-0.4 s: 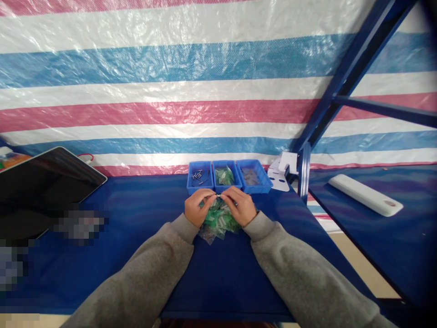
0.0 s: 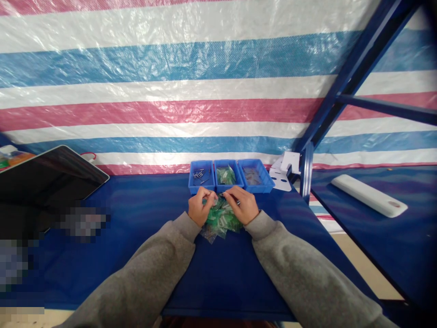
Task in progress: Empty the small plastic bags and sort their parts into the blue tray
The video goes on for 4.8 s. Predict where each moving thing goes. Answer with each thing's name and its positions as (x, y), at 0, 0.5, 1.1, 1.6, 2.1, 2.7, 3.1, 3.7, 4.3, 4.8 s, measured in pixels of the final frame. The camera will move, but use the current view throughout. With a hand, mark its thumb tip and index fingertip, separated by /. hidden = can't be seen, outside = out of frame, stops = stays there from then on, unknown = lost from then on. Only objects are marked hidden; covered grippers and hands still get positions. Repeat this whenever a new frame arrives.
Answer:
left hand: (214, 195)/(214, 199) (218, 197)/(218, 199) (216, 196)/(217, 203) (214, 197)/(218, 192) (217, 198)/(221, 194) (218, 198)/(218, 194) (215, 195)/(213, 197) (216, 197)/(217, 189) (217, 198)/(217, 193) (214, 196)/(213, 198)

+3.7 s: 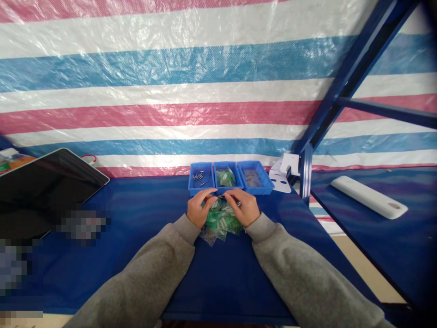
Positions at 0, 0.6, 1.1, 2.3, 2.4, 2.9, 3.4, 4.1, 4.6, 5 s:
bunch of small metal pins: (220, 196) (220, 196) (220, 196) (203, 200) (202, 200) (203, 202) stops
left hand: (216, 199)/(217, 191) (217, 200)/(217, 195) (214, 198)/(213, 200) (211, 194)/(216, 195) (210, 194)/(215, 195) (212, 195)/(216, 197) (212, 196)/(217, 197) (212, 196)/(217, 198) (212, 196)/(217, 198) (217, 198)/(219, 196)
right hand: (227, 197)/(224, 198) (226, 197)/(223, 199) (224, 200)/(222, 203) (216, 214)/(220, 207) (217, 212)/(221, 208) (228, 200)/(231, 199) (230, 200)/(232, 201) (232, 200)/(235, 199) (234, 190)/(233, 192) (233, 192)/(228, 189)

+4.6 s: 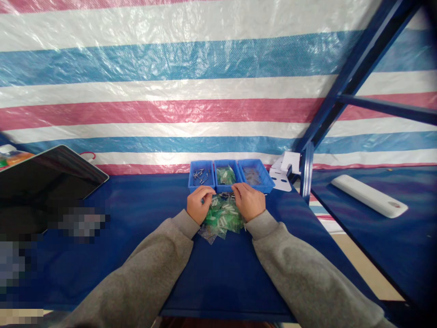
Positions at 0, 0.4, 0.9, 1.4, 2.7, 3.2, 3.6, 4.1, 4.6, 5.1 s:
bunch of small metal pins: (203, 200) (206, 198) (219, 193) stops
right hand: (234, 188)/(233, 190) (233, 190)/(228, 187) (228, 193)/(224, 190) (226, 195)/(224, 194) (222, 200)/(219, 200) (227, 195)/(223, 194) (225, 196)/(222, 199) (227, 194)/(224, 196) (228, 194)/(225, 196) (223, 199)/(219, 196)

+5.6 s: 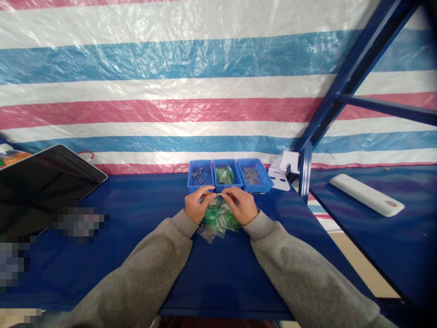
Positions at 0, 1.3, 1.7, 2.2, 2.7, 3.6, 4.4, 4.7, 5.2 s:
bunch of small metal pins: (218, 194) (217, 193) (202, 189) (200, 180) (199, 175) stops
bunch of small metal pins: hidden hidden hidden hidden hidden (247, 198) (224, 191) (222, 192) (220, 191)
left hand: (215, 195)/(215, 190) (214, 196)/(217, 193) (207, 187)/(212, 182) (209, 188)/(214, 184) (214, 199)/(219, 199) (214, 199)/(219, 201) (219, 197)/(221, 194) (216, 195)/(218, 195) (214, 195)/(216, 194)
right hand: (224, 196)/(221, 197) (224, 196)/(222, 198) (227, 194)/(223, 198) (224, 196)/(224, 201) (257, 197)/(255, 194) (248, 196)/(249, 196) (228, 190)/(228, 192) (227, 192)/(228, 196) (226, 193)/(225, 198)

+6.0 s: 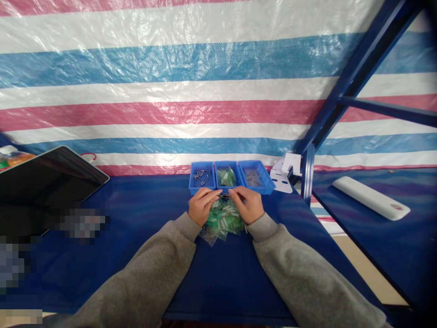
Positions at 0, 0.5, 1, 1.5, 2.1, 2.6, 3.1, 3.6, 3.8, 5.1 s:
bunch of small metal pins: (225, 192) (220, 197) (223, 195) (220, 197) (222, 193) (221, 195) (222, 194) (220, 195) (201, 171) (201, 176)
left hand: (218, 198)/(223, 192) (217, 196)/(217, 189) (218, 197)/(219, 197) (216, 196)/(218, 196) (215, 196)/(218, 195) (222, 202)/(218, 191) (220, 199)/(221, 194) (214, 196)/(218, 195) (199, 175)/(204, 170) (219, 188)/(223, 188)
right hand: (232, 193)/(230, 198) (225, 200)/(222, 200) (230, 195)/(227, 196) (226, 200)/(223, 202) (232, 194)/(228, 195) (228, 199)/(222, 194) (231, 195)/(229, 196) (225, 200)/(225, 205) (228, 197)/(227, 202) (228, 194)/(227, 194)

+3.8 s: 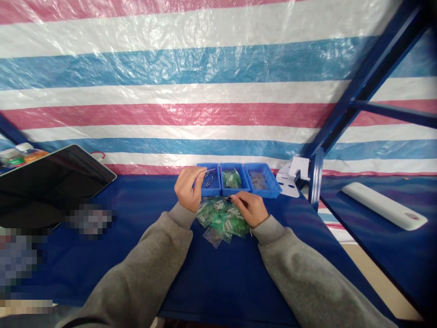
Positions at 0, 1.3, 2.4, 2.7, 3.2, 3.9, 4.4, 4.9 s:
small clear plastic bag: hidden (228, 191) (227, 198) (227, 198) (256, 177) stops
left hand: (205, 176)/(210, 171) (225, 189)/(228, 189) (225, 198)/(227, 196) (223, 194)/(225, 192) (212, 191)/(215, 190) (210, 200)/(207, 199) (220, 199)/(219, 200) (225, 200)/(228, 197)
right hand: (233, 198)/(232, 204) (234, 195)/(232, 195) (232, 199)/(231, 201) (231, 200)/(229, 201) (261, 179)/(262, 173) (237, 195)/(233, 195) (234, 197)/(229, 196) (235, 196)/(232, 198)

